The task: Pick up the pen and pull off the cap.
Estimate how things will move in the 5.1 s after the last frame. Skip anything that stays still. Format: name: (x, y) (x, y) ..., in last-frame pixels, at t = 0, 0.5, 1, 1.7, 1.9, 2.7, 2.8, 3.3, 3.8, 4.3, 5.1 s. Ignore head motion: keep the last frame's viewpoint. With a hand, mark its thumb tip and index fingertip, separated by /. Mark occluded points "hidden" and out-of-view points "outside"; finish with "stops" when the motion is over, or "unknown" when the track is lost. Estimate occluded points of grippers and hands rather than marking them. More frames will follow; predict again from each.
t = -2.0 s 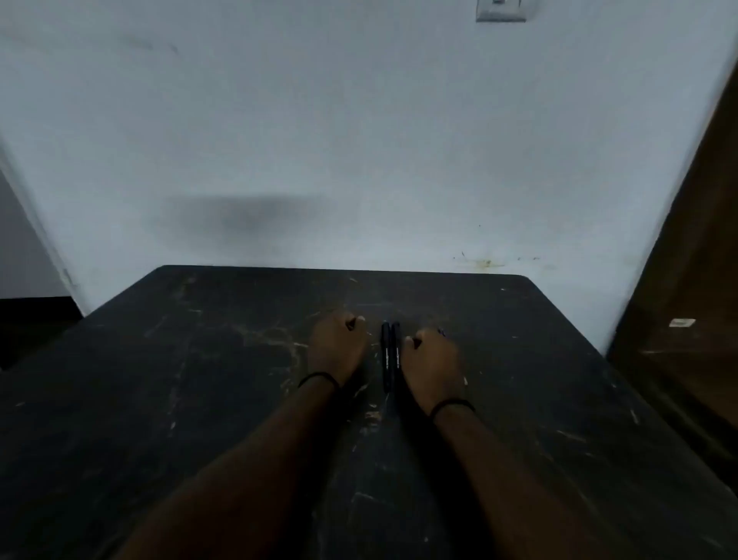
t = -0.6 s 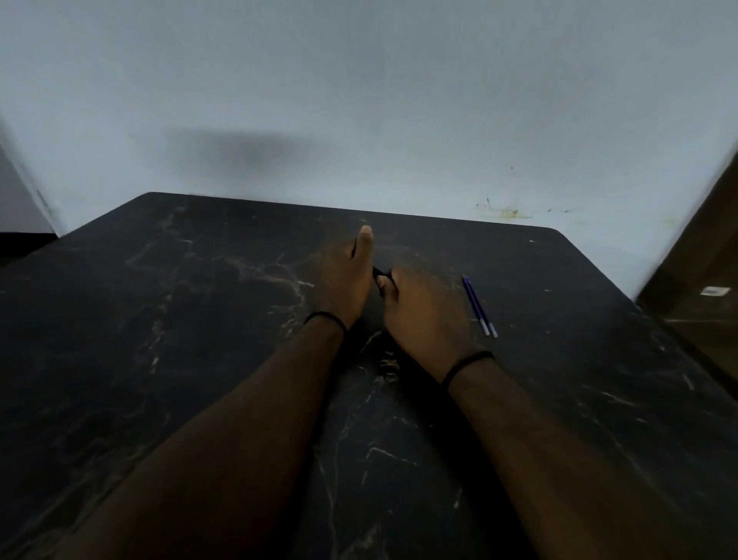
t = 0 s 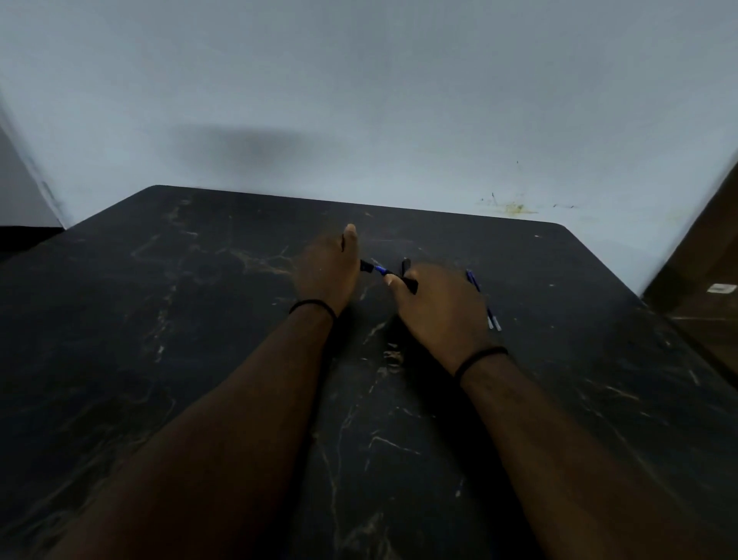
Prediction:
black pen (barrel): (404, 281) (412, 260) (407, 273) (402, 273) (399, 262) (411, 265) (411, 267) (408, 265) (417, 262) (420, 264) (421, 267)
black pen cap: (364, 266) (327, 284) stops
black pen grip section with blue tip: (381, 270) (391, 242) (395, 243) (385, 235) (384, 232) (383, 235) (382, 236) (379, 237) (383, 239) stops
left hand: (347, 223)/(351, 264) (348, 242)/(330, 247) (385, 230)/(405, 232) (383, 235)/(395, 243) (382, 228)/(394, 238) (379, 232)/(391, 231) (376, 232)/(389, 231) (373, 234)/(385, 231) (375, 237)/(387, 233) stops
right hand: (391, 270)/(408, 295) (406, 253)/(403, 264) (404, 255)/(389, 272) (397, 252)/(392, 276) (397, 252)/(390, 277) (397, 259)/(400, 260) (393, 260)/(401, 257) (394, 258)/(399, 262) (401, 252)/(399, 271) (402, 256)/(402, 268) (402, 261)/(407, 268)

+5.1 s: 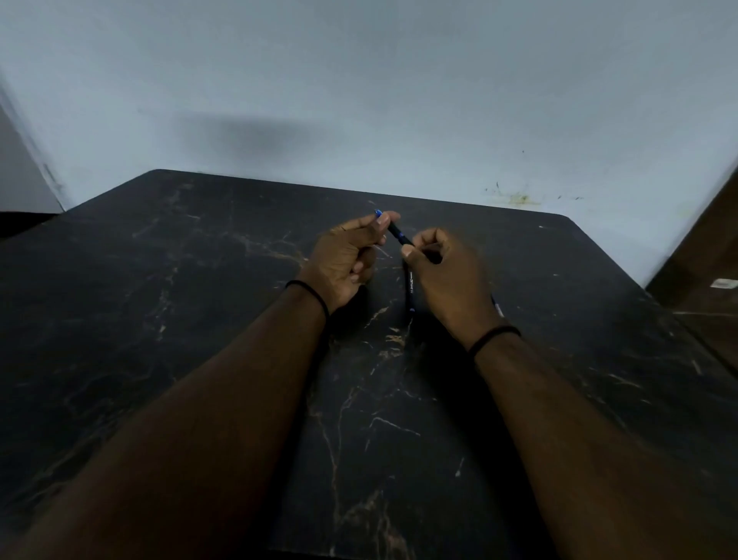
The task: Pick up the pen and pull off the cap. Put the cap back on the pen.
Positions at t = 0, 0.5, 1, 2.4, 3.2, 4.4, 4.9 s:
black pen (barrel): (424, 252) (425, 251) (427, 255) (464, 235) (417, 233) stops
blue ink refill: hidden hidden (398, 239) (451, 206) (507, 185) (472, 249) (468, 265)
left hand: (383, 223)/(394, 221) (382, 223)/(394, 222) (373, 213)/(384, 216) (427, 246)/(419, 241) (418, 244)/(408, 249) stops
right hand: (405, 246)/(410, 252) (407, 247)/(410, 251) (408, 248)/(410, 257) (448, 216)/(446, 217) (505, 193)/(522, 169) (477, 252)/(480, 267) (463, 268)/(470, 278)

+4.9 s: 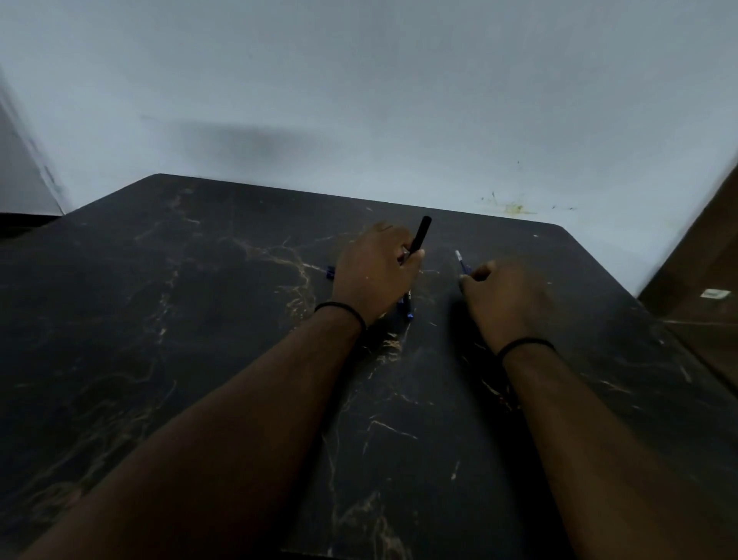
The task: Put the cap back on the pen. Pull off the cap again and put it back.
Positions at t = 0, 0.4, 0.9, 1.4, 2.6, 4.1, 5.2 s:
black pen (barrel): (417, 239) (414, 239) (413, 240) (412, 240) (421, 244) (455, 252) (431, 273)
blue ink refill: (466, 271) (463, 290) (463, 290) (463, 290) (463, 290) hidden hidden
blue ink refill: hidden (483, 297) (482, 294) (488, 289) (493, 208) (471, 213) (398, 257)
left hand: (419, 249)/(407, 258) (416, 248)/(400, 261) (414, 249)/(397, 263) (414, 250)/(397, 264) (421, 249)/(415, 246) (401, 262)/(369, 275) (361, 212)/(363, 231)
right hand: (460, 275)/(467, 284) (486, 271)/(489, 294) (487, 285)/(487, 304) (497, 290)/(501, 299) (485, 206)/(496, 208) (461, 228)/(463, 228) (410, 266)/(406, 275)

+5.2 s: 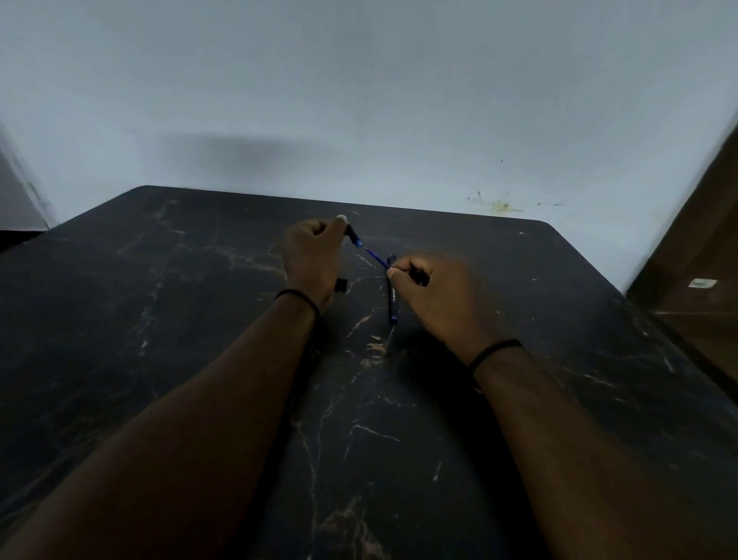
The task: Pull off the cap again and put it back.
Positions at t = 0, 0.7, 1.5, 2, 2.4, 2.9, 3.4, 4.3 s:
black pen (barrel): (413, 275) (420, 271) (421, 265) (422, 266) (424, 266) (425, 265) (423, 265) (417, 266)
black pen grip section with blue tip: (352, 234) (372, 233) (393, 245) (394, 249) (395, 249) (396, 252) (395, 251) (390, 248)
blue ink refill: (379, 260) (393, 253) hidden hidden hidden hidden hidden hidden
left hand: (342, 217)/(345, 235) (360, 216)/(362, 239) (389, 229)/(383, 246) (385, 235)/(381, 250) stops
right hand: (392, 268)/(388, 278) (400, 262)/(398, 269) (399, 266)/(412, 261) (403, 268)/(411, 261) (409, 261)/(409, 264) (412, 267)/(418, 262) (410, 260)/(409, 262) (406, 259)/(408, 280)

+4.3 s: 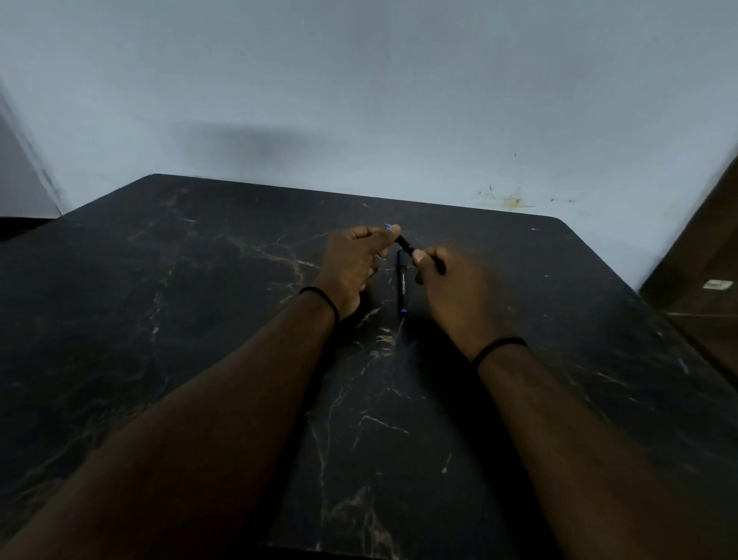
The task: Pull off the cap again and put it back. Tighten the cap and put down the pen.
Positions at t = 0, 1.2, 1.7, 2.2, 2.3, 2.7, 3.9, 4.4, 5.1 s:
black pen (barrel): (428, 259) (429, 259) (422, 260) (424, 261) (424, 260) (422, 260) (415, 258) (406, 265) (410, 257)
black pen cap: hidden hidden hidden hidden hidden hidden (355, 245) (362, 228) (371, 236)
black pen grip section with blue tip: (401, 240) (402, 241) (399, 240) (400, 243) (399, 243) (397, 238) (390, 236) (382, 249) hidden
left hand: (396, 227)/(393, 240) (397, 229)/(394, 242) (396, 232)/(395, 242) (397, 232)/(394, 245) (396, 233)/(392, 247) (402, 229)/(396, 248) (347, 224)/(348, 254) (347, 215)/(360, 235) (360, 218)/(380, 237)
right hand: (416, 252)/(418, 273) (418, 250)/(422, 274) (407, 258)/(427, 254) (410, 267)/(424, 268) (413, 262)/(424, 271) (409, 261)/(422, 266) (406, 254)/(409, 270) (396, 261)/(399, 275) (409, 266)/(415, 259)

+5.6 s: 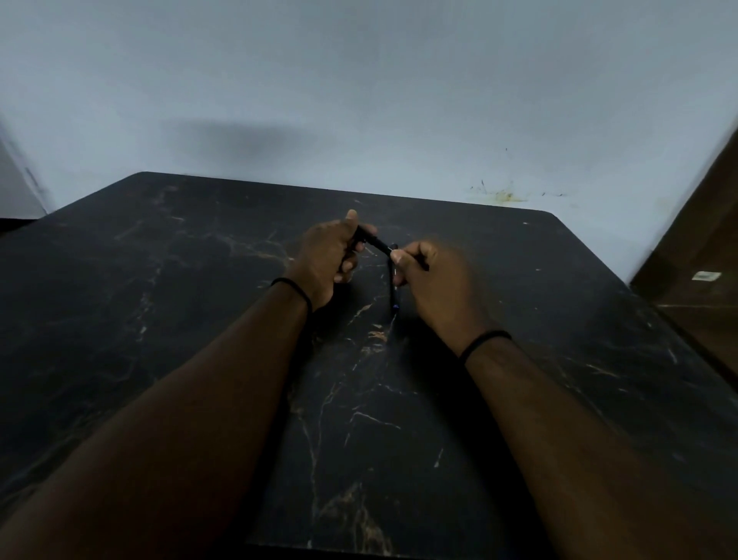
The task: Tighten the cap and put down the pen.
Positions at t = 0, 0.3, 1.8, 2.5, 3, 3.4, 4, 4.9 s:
black pen (barrel): (400, 255) (400, 257) (417, 256) (394, 265) (396, 284) stops
black pen cap: (364, 234) (368, 237) (415, 233) (394, 251) (394, 253) (393, 254) hidden hidden
black pen (barrel): (393, 282) (393, 282) (378, 275) (358, 255) (417, 222) (413, 236) (390, 250) (407, 247)
black pen cap: (392, 251) (392, 251) (369, 238) (349, 228) (427, 186) (391, 214) (371, 239) hidden
left hand: (351, 214)/(373, 236) (355, 216)/(377, 239) (379, 248)/(364, 264) (356, 243)/(346, 263) (408, 227)/(404, 244) (373, 195)/(379, 225) (354, 200)/(361, 240) (324, 238)/(312, 257)
right hand: (397, 251)/(397, 274) (394, 251)/(399, 269) (412, 261)/(423, 281) (391, 256)/(407, 273) (422, 213)/(412, 249) (402, 233)/(403, 240) (379, 242)/(387, 269) (403, 241)/(405, 264)

